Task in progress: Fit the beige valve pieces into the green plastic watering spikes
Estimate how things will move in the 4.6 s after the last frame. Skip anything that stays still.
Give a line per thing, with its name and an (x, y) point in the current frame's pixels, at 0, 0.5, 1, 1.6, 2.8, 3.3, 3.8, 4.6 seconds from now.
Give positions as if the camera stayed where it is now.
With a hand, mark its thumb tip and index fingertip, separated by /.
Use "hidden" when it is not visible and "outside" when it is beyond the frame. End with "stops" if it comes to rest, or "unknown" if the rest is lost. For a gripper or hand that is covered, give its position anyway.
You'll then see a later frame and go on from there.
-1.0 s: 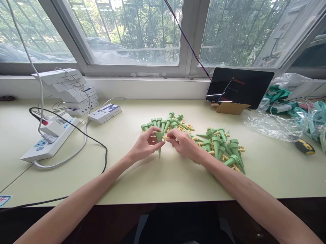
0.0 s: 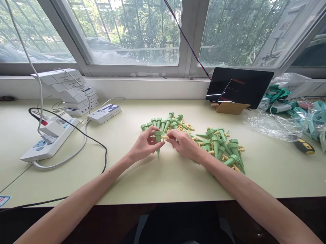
green plastic watering spike: (158, 143) (159, 144) (158, 143) (159, 144) (159, 144) (159, 144) (160, 146) (165, 152)
beige valve piece: (165, 138) (165, 139) (165, 138) (165, 139) (166, 139) (166, 139) (167, 140) (170, 148)
left hand: (165, 142)/(161, 133) (166, 144)/(162, 134) (165, 142)/(161, 133) (166, 144)/(163, 135) (165, 144)/(163, 135) (166, 144)/(163, 136) (168, 143)/(164, 137) (168, 144)/(166, 146)

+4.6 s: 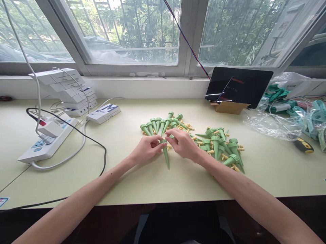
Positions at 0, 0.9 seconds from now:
left hand: (168, 144)/(165, 146) (167, 145)/(161, 152)

